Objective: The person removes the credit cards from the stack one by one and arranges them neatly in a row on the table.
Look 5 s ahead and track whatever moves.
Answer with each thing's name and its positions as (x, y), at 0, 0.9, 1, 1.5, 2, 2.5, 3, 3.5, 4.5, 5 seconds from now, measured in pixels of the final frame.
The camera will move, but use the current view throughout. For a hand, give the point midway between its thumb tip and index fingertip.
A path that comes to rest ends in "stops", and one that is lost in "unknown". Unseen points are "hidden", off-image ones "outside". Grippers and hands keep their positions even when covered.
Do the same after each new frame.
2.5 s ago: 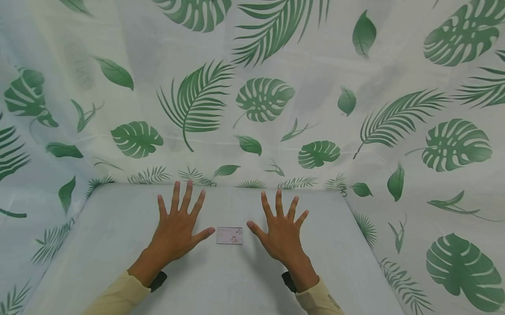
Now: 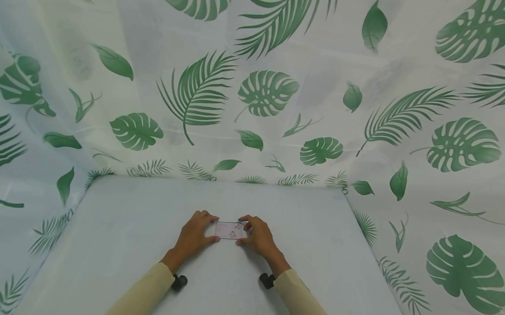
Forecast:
pink floral card: (229, 230) (229, 229) (228, 228) (224, 228) (216, 229) (207, 232) (198, 236) (190, 241) (175, 247) (170, 249)
left hand: (228, 228) (228, 227) (228, 227) (223, 226) (215, 229) (206, 233) (197, 236) (188, 240) (175, 247) (171, 249)
right hand: (247, 230) (246, 228) (246, 228) (242, 227) (235, 230) (227, 233) (219, 237) (210, 241) (196, 247) (192, 248)

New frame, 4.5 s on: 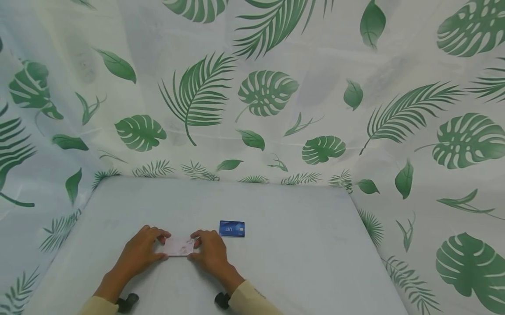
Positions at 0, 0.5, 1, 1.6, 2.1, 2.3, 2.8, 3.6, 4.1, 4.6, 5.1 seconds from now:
left hand: (178, 246) (174, 248) (173, 248) (176, 245) (190, 235) (197, 233) (210, 228) (226, 227) stops
right hand: (199, 246) (195, 247) (194, 247) (196, 245) (211, 239) (218, 236) (231, 231) (247, 227) stops

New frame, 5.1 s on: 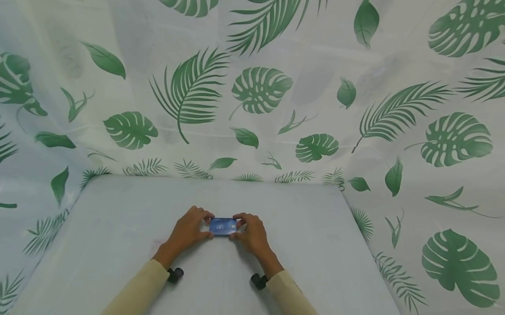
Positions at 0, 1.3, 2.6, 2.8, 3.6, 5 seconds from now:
dark blue credit card: (223, 227) (203, 241) (202, 246) stops
left hand: (223, 226) (202, 240) (202, 244) (201, 244) (211, 236) (228, 225)
right hand: (241, 226) (222, 239) (222, 244) (222, 244) (231, 234) (244, 227)

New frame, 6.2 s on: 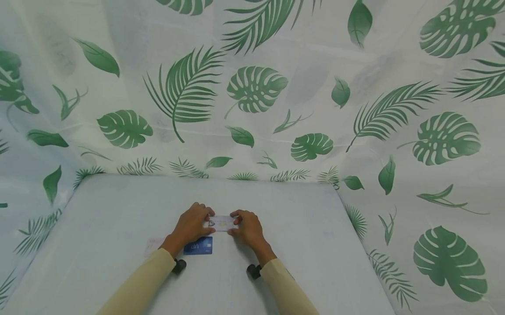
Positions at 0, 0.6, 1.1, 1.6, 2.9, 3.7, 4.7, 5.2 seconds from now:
white patterned card: (222, 223) (221, 219) (223, 219) (227, 225) (231, 242) stops
left hand: (224, 222) (224, 218) (225, 218) (229, 224) (234, 241) (232, 237) (223, 220) (222, 218)
right hand: (239, 222) (238, 218) (240, 219) (244, 225) (249, 241) (249, 236) (245, 221) (242, 219)

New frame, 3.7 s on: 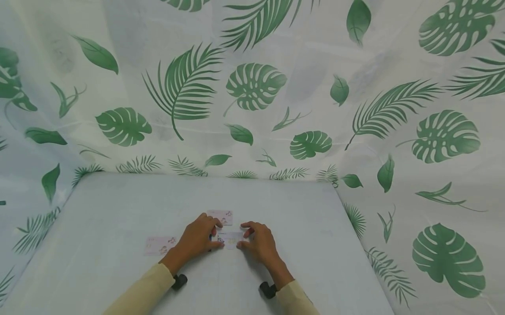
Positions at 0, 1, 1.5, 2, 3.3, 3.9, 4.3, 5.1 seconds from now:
pink floral card: (220, 217) (220, 217) (220, 217) (220, 217) (222, 214) (230, 215) (234, 217) (244, 221)
left hand: (231, 235) (222, 218) (221, 217) (221, 216) (223, 214) (232, 216) (235, 217) (244, 220)
right hand: (248, 234) (244, 219) (241, 217) (239, 217) (241, 214) (249, 216) (253, 217) (262, 222)

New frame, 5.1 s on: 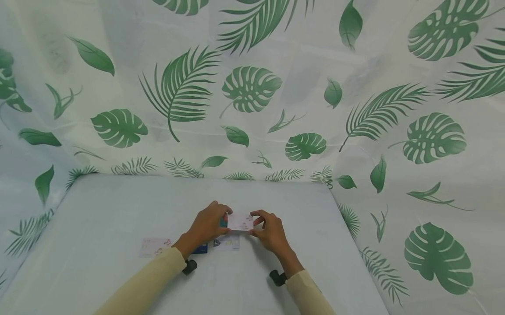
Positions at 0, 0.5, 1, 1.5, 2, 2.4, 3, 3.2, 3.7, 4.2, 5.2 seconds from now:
pink floral card: (240, 222) (246, 226) (251, 230) (256, 234) (259, 238) stops
left hand: (241, 221) (247, 226) (252, 230) (257, 233) (260, 237) (260, 239) (255, 234) (251, 232) (238, 225) (227, 221) (215, 218)
right hand: (258, 222) (265, 226) (270, 231) (274, 235) (277, 238) (276, 240) (272, 231) (267, 227) (256, 222) (248, 219) (235, 218)

